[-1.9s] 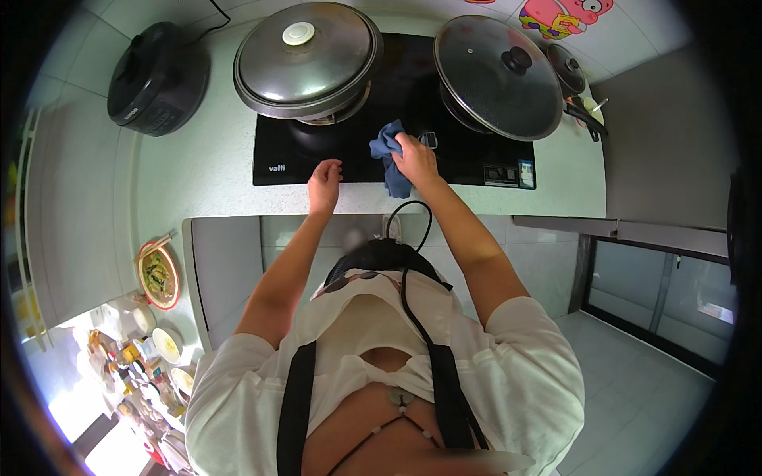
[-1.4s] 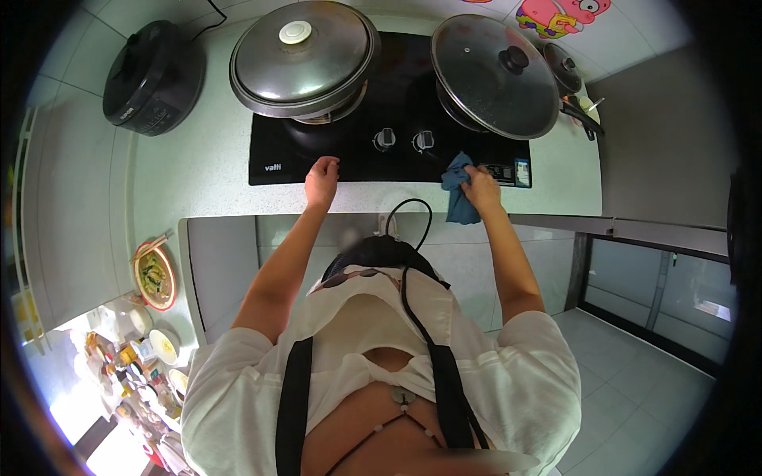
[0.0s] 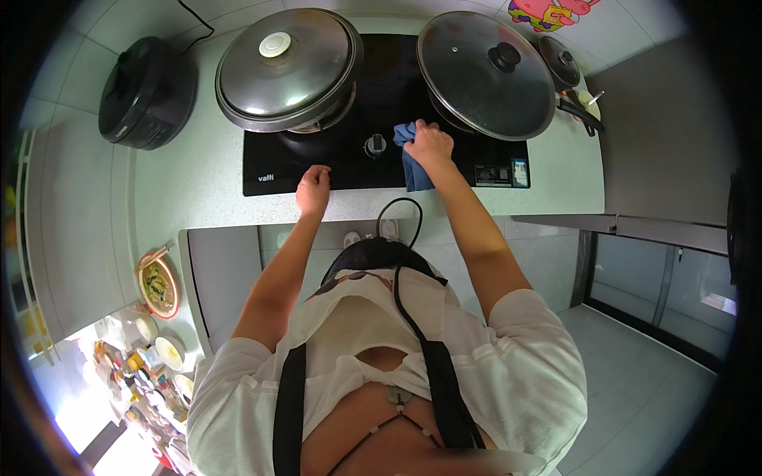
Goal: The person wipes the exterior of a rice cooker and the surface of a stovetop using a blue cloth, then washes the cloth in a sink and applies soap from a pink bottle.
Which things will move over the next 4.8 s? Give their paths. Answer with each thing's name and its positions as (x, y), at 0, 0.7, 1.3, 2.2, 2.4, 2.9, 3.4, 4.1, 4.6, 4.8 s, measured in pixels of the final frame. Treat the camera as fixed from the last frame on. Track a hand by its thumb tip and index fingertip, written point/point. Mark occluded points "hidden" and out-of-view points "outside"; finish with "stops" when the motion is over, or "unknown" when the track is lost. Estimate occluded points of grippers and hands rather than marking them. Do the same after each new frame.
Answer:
blue cloth: (412, 155) (433, 189) (388, 113) (501, 184) (474, 172) (414, 174) (525, 176) (574, 160) (543, 205) (524, 234)
left hand: (324, 171)/(326, 170) (327, 173)/(329, 172) (325, 177)/(330, 175) (328, 173)/(331, 171) (329, 172)/(332, 169) (322, 170)/(327, 168) (395, 173)/(398, 171) (473, 175)/(473, 175) (491, 175)/(490, 176) (483, 179)/(482, 181)
right hand: (411, 141)/(422, 128) (433, 178)/(442, 157) (395, 120)/(385, 107) (506, 180)/(511, 171) (463, 183)/(473, 165) (429, 196)/(413, 182) (536, 177)/(545, 161) (579, 171)/(584, 158) (554, 219)/(557, 205) (538, 241)/(538, 229)

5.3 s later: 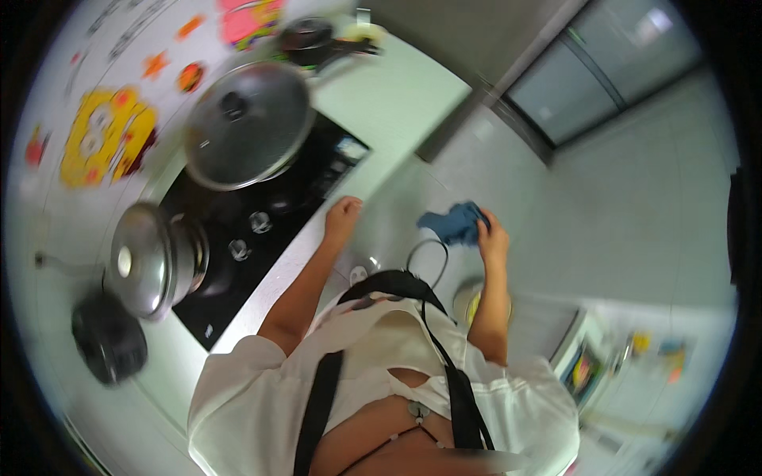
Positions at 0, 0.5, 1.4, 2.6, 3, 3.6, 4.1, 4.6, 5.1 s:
blue cloth: (456, 224) (533, 354) (516, 472) (527, 472) stops
pink soap bottle: hidden (565, 454) (565, 454) (562, 450) (550, 445) (556, 416) (551, 423) (556, 417) (557, 412)
pink pump head with white tube: hidden (580, 466) (580, 466) (575, 465) (572, 460) (566, 453) (570, 454) (568, 451) (575, 440)
left hand: (354, 205)/(358, 204) (471, 256)/(472, 258) (555, 385)/(552, 387) (556, 425)/(556, 425) (547, 438)/(566, 429) (556, 434)/(577, 431) (559, 436)/(571, 431) (558, 432)/(576, 427) (559, 427)/(577, 418)
right hand: (479, 221)/(482, 209) (525, 363)/(536, 351) outside (574, 462)/(578, 465) (569, 458)/(573, 458) (569, 443)/(560, 446) (571, 443)/(566, 445) (568, 440)/(567, 444) (573, 431)/(570, 441)

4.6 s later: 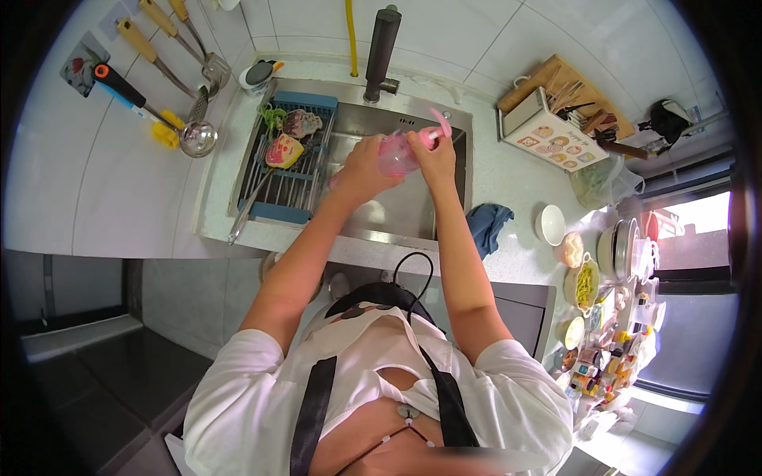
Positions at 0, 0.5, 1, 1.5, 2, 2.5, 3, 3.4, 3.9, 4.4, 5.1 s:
pink soap bottle: (379, 163) (368, 164) (370, 160) (368, 162) (360, 146) (361, 118) (361, 121) (363, 123) (361, 123) (360, 126) (361, 131)
pink pump head with white tube: (436, 130) (407, 124) (408, 122) (471, 79) (470, 85) (409, 80) (411, 82) (413, 83) (416, 85) (427, 95) (420, 94)
left hand: (399, 178)/(382, 135) (390, 179)/(366, 141) (391, 177)/(366, 138) (380, 181)/(358, 145) (374, 159)/(342, 130) (375, 138)/(342, 109) (374, 142)/(344, 111) (376, 142)/(346, 112) stops
right hand: (413, 138)/(424, 125) (393, 138)/(415, 121) (394, 136)/(407, 112) (479, 83)/(479, 73) (466, 90)/(468, 84) (395, 90)/(409, 98) (406, 92)/(410, 95) (409, 94)/(413, 94) (410, 92)/(417, 97) (422, 100)/(425, 105) (412, 100)/(418, 102)

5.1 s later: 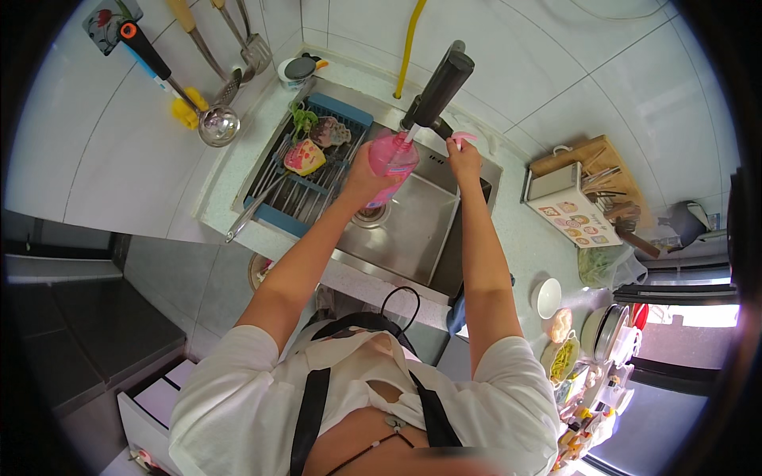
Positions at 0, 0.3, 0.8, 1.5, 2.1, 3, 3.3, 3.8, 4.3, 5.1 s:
blue cloth: (456, 314) (456, 314) (456, 314) (456, 314) (456, 314) (457, 222) (438, 221) (416, 194) (401, 220) (401, 220)
pink soap bottle: (389, 164) (390, 165) (388, 167) (391, 166) (392, 162) (381, 166) (374, 174) (370, 174) (368, 193) (426, 207)
pink pump head with white tube: (460, 140) (460, 140) (460, 140) (463, 143) (488, 232) (496, 221) (454, 197) (456, 200) (493, 200) (457, 221)
left hand: (397, 179)/(377, 142) (397, 179)/(378, 143) (396, 181)/(376, 145) (397, 182)/(379, 145) (401, 175)/(385, 138) (386, 178)/(372, 142) (381, 187)/(366, 149) (377, 189)/(365, 152) (386, 203)/(380, 171) (433, 224)/(424, 177)
right hand: (448, 139)/(453, 142) (448, 140)/(452, 143) (448, 139)/(452, 142) (452, 141)/(457, 143) (486, 241)/(489, 239) (482, 224)/(488, 226) (454, 207)/(458, 208) (445, 203)/(447, 207) (477, 189)/(474, 188) (435, 237)/(445, 203)

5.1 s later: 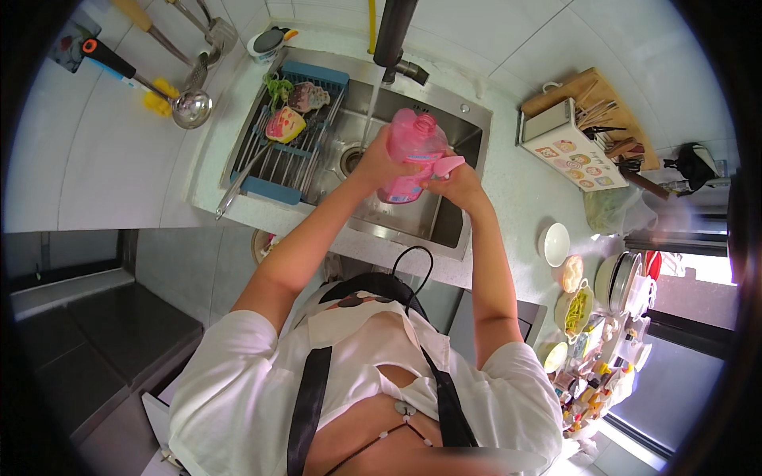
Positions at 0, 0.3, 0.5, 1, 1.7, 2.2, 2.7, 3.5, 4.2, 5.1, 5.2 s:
pink soap bottle: (412, 155) (410, 139) (395, 134) (373, 120) (373, 116) (374, 120) (407, 130) (462, 163) (529, 198) stops
pink pump head with white tube: (446, 167) (458, 149) (439, 134) (444, 100) (437, 76) (416, 136) (445, 151) (555, 214) (563, 242) (565, 271) (563, 273)
left hand: (420, 171)/(406, 125) (419, 159)/(408, 111) (402, 143)/(392, 101) (380, 132)/(370, 93) (380, 133)/(369, 94) (379, 136)/(369, 96) (406, 141)/(407, 97) (463, 180)/(454, 135) (523, 213)/(528, 173) (383, 183)/(386, 168) (381, 181)/(382, 170)
right hand: (425, 185)/(432, 149) (425, 163)/(429, 128) (408, 151)/(410, 115) (416, 103)/(430, 87) (418, 83)/(431, 67) (399, 160)/(400, 118) (418, 166)/(431, 125) (573, 193)/(566, 179) (552, 225)/(554, 214) (560, 249)/(563, 237) (561, 251)/(566, 239)

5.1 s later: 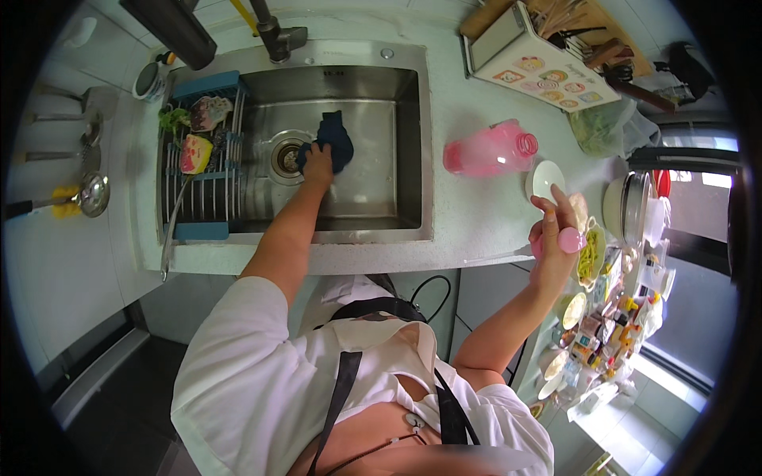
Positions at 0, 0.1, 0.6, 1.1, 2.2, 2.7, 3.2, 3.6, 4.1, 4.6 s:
blue cloth: (331, 143) (331, 143) (326, 136) (331, 146) (371, 149) (357, 147) (336, 157) (355, 153) (370, 170) (391, 165)
pink pump head with white tube: (562, 242) (560, 242) (538, 234) (489, 217) (504, 216) stops
left hand: (328, 167)/(326, 149) (326, 165)/(323, 153) (285, 109)/(300, 103) (294, 130)/(306, 116) (331, 124)/(351, 116) (296, 101)/(314, 103) (298, 135)/(321, 129) (329, 120)/(368, 111) (351, 142)/(361, 137) (342, 160)/(357, 120)
right hand: (550, 208)/(552, 188) (553, 210)/(556, 189) (549, 207)/(551, 191) (496, 204)/(495, 205) (441, 184)/(453, 164) (419, 131)/(419, 121) (401, 90)/(372, 96) (402, 145)/(416, 129) (475, 177)/(510, 150) (468, 163)/(486, 123)

